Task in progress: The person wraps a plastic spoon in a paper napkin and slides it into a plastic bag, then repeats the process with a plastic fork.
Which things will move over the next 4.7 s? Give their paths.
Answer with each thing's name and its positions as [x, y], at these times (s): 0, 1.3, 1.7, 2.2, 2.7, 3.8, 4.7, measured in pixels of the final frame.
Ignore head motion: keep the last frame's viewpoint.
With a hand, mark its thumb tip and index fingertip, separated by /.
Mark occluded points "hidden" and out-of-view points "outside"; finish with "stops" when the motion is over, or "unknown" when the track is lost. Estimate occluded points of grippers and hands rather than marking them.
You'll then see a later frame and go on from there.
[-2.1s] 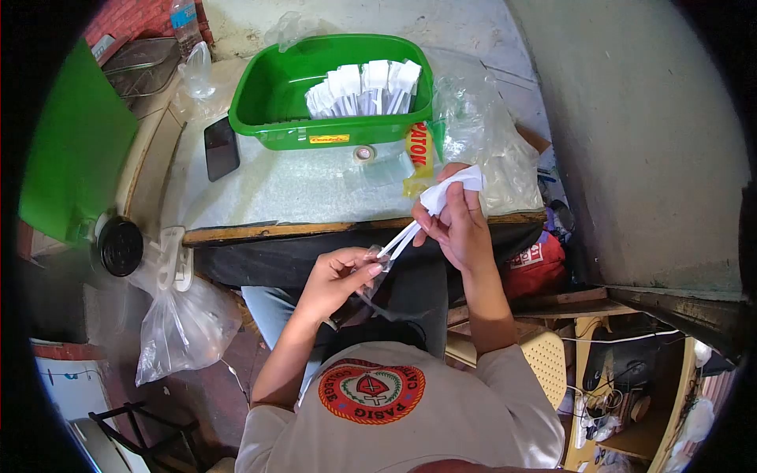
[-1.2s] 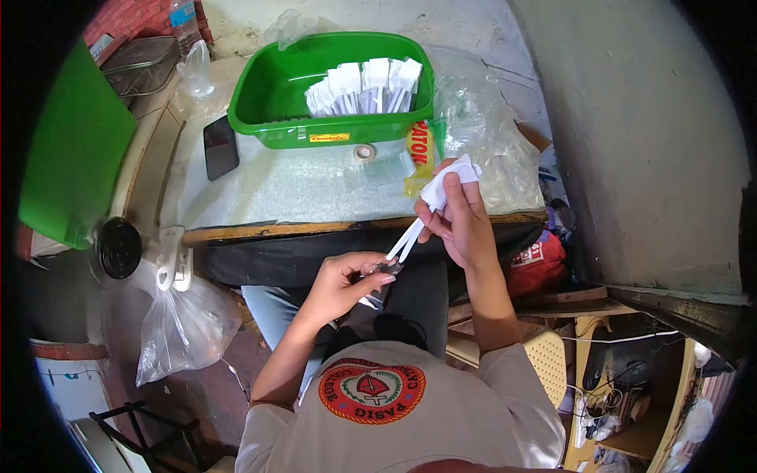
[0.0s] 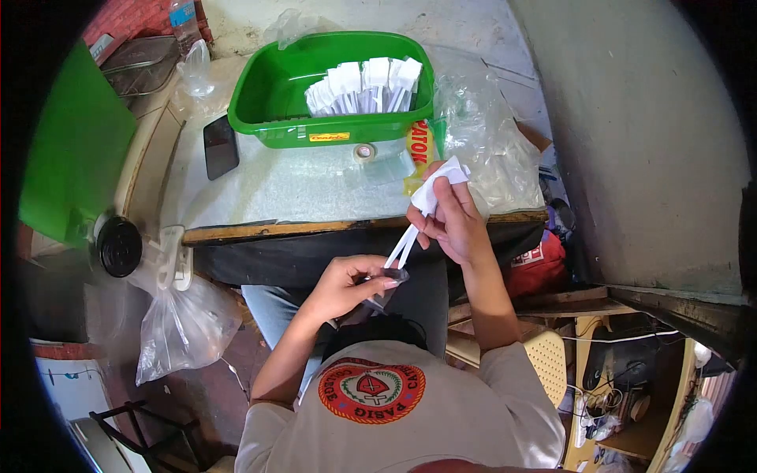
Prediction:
white plastic cutlery wrapped in a paper napkin: [425, 205] [433, 215] [434, 223] [431, 216] [438, 216] [435, 222] [426, 223]
left hand: [389, 282]/[397, 263] [390, 285]/[400, 270] [388, 285]/[402, 273] [395, 283]/[405, 270] [390, 285]/[402, 277] [398, 283]/[408, 274] [398, 265]/[396, 246]
right hand: [444, 176]/[423, 172] [459, 186]/[436, 184] [460, 195]/[436, 194] [462, 189]/[439, 184] [469, 188]/[446, 185] [464, 202]/[441, 198] [448, 207]/[434, 201]

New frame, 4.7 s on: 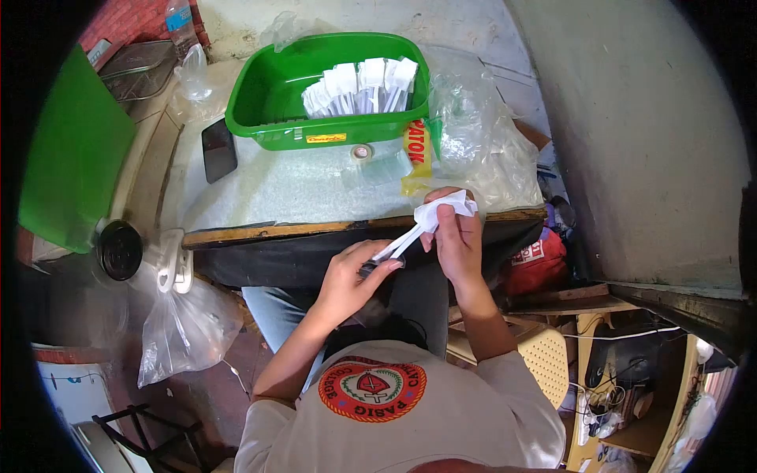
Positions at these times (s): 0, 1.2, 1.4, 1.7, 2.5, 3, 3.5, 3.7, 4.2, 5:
white plastic cutlery wrapped in a paper napkin: [422, 222] [405, 244] [407, 240] [406, 240] [401, 238] [401, 240] [399, 243] [397, 245] [401, 242] [400, 235]
small clear plastic sleeve bag: [371, 286] [371, 262] [376, 260] [372, 259] [373, 250] [376, 249] [373, 246] [369, 249] [374, 244] [400, 259]
left hand: [395, 265]/[394, 246] [393, 259]/[395, 245] [378, 250]/[385, 244] [378, 247]/[383, 241] [371, 242]/[373, 235] [373, 244]/[379, 240] [382, 244]/[382, 236] [384, 246]/[382, 241] [385, 249]/[384, 244] [394, 239]/[396, 218]
right hand: [444, 206]/[430, 200] [406, 248]/[407, 229] [411, 242]/[412, 222] [410, 243]/[412, 222] [406, 239]/[408, 222] [407, 238]/[409, 224] [403, 243]/[409, 230] [402, 245]/[408, 231] [407, 238]/[410, 225] [398, 235]/[394, 227]

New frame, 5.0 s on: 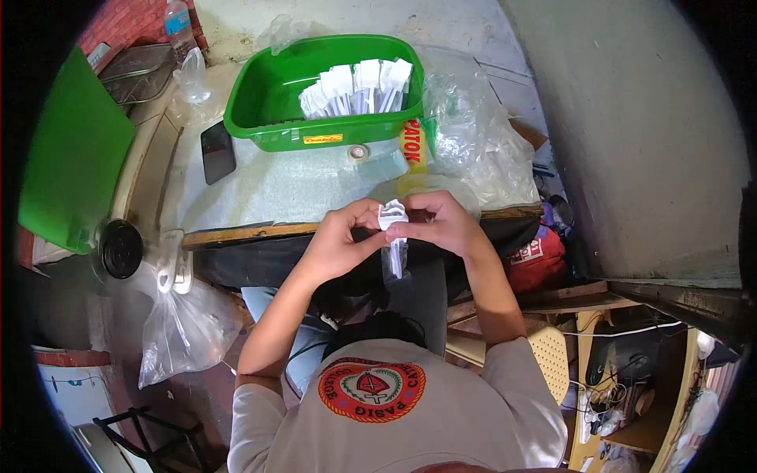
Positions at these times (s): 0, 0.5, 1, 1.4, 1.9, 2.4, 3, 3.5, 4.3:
white plastic cutlery wrapped in a paper napkin: [395, 232] [379, 223] [364, 215] [365, 225] [373, 252] [382, 253] stops
small clear plastic sleeve bag: [396, 255] [399, 256] [387, 223] [385, 222] [392, 219] [391, 214] [394, 212] [390, 213] [390, 222]
left hand: [390, 236]/[391, 216] [375, 223]/[377, 205] [361, 219]/[358, 204] [362, 229]/[361, 212] [377, 255]/[369, 237] [377, 263]/[382, 251] [372, 263]/[379, 250] [373, 264]/[375, 241] [377, 268]/[382, 240]
right hand: [394, 232]/[390, 224] [385, 215]/[392, 194] [392, 220]/[399, 213] [394, 221]/[396, 214] [403, 237]/[408, 226] [402, 238]/[406, 232] [401, 243]/[406, 235] [400, 246]/[407, 232] [402, 246]/[403, 245]

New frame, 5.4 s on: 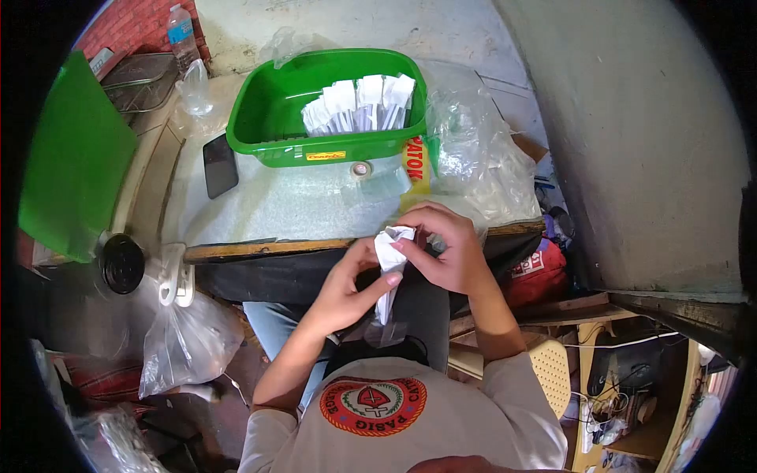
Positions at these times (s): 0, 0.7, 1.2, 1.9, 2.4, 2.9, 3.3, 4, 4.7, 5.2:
white plastic cutlery wrapped in a paper napkin: [390, 265] [386, 261] [381, 253] [380, 251] [382, 252] [379, 253] [373, 273] [379, 272] [393, 264] [384, 255]
small clear plastic sleeve bag: [386, 300] [376, 299] [377, 262] [372, 267] [375, 263] [372, 263] [356, 299] [366, 305] [388, 290] [368, 299]
left hand: [394, 273]/[394, 249] [392, 258]/[406, 252] [384, 253]/[393, 253] [387, 264]/[376, 236] [387, 263]/[378, 236] [390, 254]/[386, 233] [379, 241]/[384, 239] [391, 254]/[385, 222] [395, 264]/[395, 237] [384, 250]/[391, 236]

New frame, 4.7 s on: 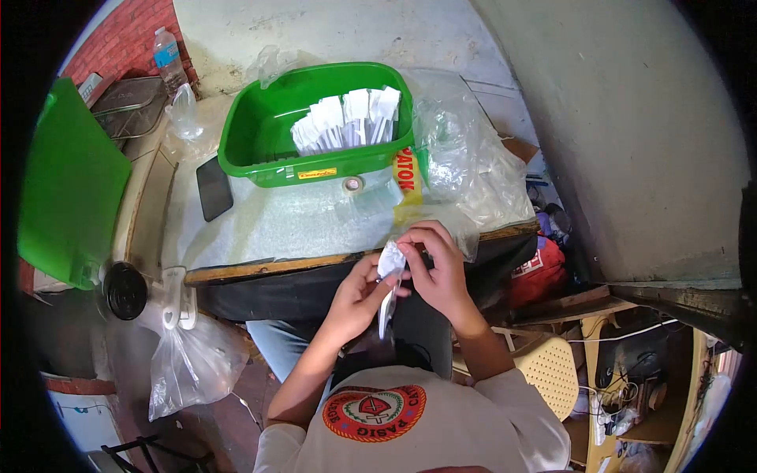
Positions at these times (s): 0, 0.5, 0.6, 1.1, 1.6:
white plastic cutlery wrapped in a paper napkin: [389, 278] [380, 269] [379, 269] [384, 263] [394, 258]
small clear plastic sleeve bag: [386, 303] [367, 313] [366, 314] [377, 282] [394, 257]
left hand: [392, 277]/[390, 251] [380, 264]/[386, 250] [380, 266]/[384, 250] [383, 271]/[388, 261] [389, 303]/[394, 274]
right hand: [403, 248]/[404, 240] [399, 256]/[400, 242] [401, 253]/[403, 240] [406, 237]/[412, 235] [428, 208]/[431, 204]

